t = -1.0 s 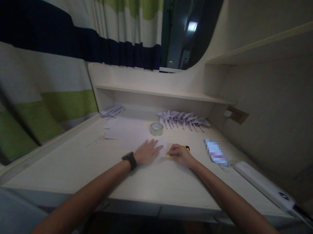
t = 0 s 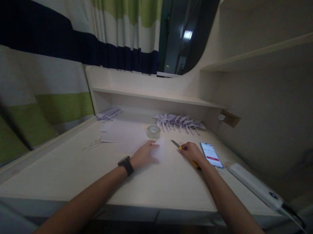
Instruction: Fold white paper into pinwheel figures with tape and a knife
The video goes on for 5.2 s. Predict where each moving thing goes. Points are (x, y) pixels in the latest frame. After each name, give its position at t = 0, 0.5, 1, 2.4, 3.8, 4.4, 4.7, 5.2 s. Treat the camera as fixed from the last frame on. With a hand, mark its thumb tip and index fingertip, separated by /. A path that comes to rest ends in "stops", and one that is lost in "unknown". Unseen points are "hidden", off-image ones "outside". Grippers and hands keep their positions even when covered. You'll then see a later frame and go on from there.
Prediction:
yellow utility knife: (185, 153) (178, 144) (180, 148) stops
white paper strip: hidden hidden (156, 153) (169, 139) (160, 136) (162, 145) (162, 143) (161, 140)
white paper square: (156, 150) (152, 147) (141, 147) hidden (155, 154) stops
left hand: (159, 163)/(160, 146) (153, 141)/(153, 137) (147, 133)/(149, 135) unknown
right hand: (180, 149)/(181, 150) (175, 141)/(179, 142) (153, 160)/(155, 150) (172, 140)/(173, 141) (170, 144)/(170, 139) (171, 141)/(170, 142) (171, 142)/(169, 139) (169, 140)/(169, 140)

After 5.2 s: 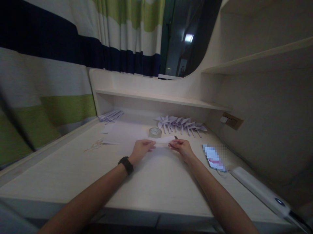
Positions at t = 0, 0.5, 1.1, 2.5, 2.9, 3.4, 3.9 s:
white paper strip: (162, 142) (162, 140) (157, 148) (159, 152) stops
left hand: (156, 142)/(156, 144) (154, 139)/(151, 135) (157, 147)/(156, 146) (156, 147)/(156, 147) (155, 147)/(156, 146) (155, 147)/(157, 145) (155, 149)/(157, 149)
right hand: (171, 143)/(171, 143) (170, 143)/(171, 142) (164, 149)/(163, 140) (165, 149)/(163, 145) (165, 150)/(162, 147) stops

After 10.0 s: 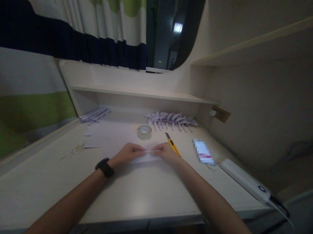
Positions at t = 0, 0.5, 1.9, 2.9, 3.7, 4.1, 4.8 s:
right hand: (151, 154)/(151, 153) (152, 152)/(151, 153) (157, 148)/(151, 152) (156, 153)/(153, 149) (153, 151)/(152, 152) (153, 154)/(152, 153) (156, 151)/(152, 150)

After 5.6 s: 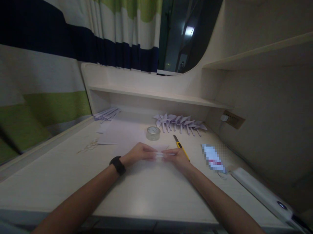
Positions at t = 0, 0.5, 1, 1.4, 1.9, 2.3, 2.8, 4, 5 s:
white paper strip: (158, 155) (159, 155) (159, 155) (158, 154) (159, 154) (158, 154) (158, 156) (159, 155) (140, 136)
left hand: (157, 155)/(158, 153) (157, 158)/(157, 156) (157, 155)/(157, 157) (156, 156)/(158, 154) (156, 155)/(156, 153) (155, 157)/(156, 157) (155, 157)/(154, 159) (155, 158)/(157, 160) (143, 135)/(142, 139)
right hand: (164, 156)/(162, 153) (161, 157)/(160, 155) (163, 154)/(161, 155) (164, 154)/(161, 154) (162, 157)/(161, 153) (161, 157)/(161, 155) (161, 158)/(160, 156) (160, 156)/(158, 155) (180, 143)/(181, 142)

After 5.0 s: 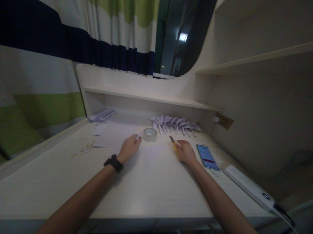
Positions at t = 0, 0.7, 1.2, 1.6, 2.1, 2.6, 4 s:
white paper strip: (137, 137) (142, 130) (141, 129) (143, 128) (147, 128) stops
left hand: (141, 137)/(140, 140) (143, 134)/(144, 133) (143, 135)/(143, 134) (143, 134)/(145, 131) (149, 134)/(151, 129) (152, 135)/(150, 137) (153, 135)/(152, 134)
right hand: (177, 144)/(178, 142) (161, 143)/(158, 138) (145, 134)/(147, 135) (151, 135)/(150, 135) (157, 133)/(156, 133) (155, 132)/(154, 128) unknown

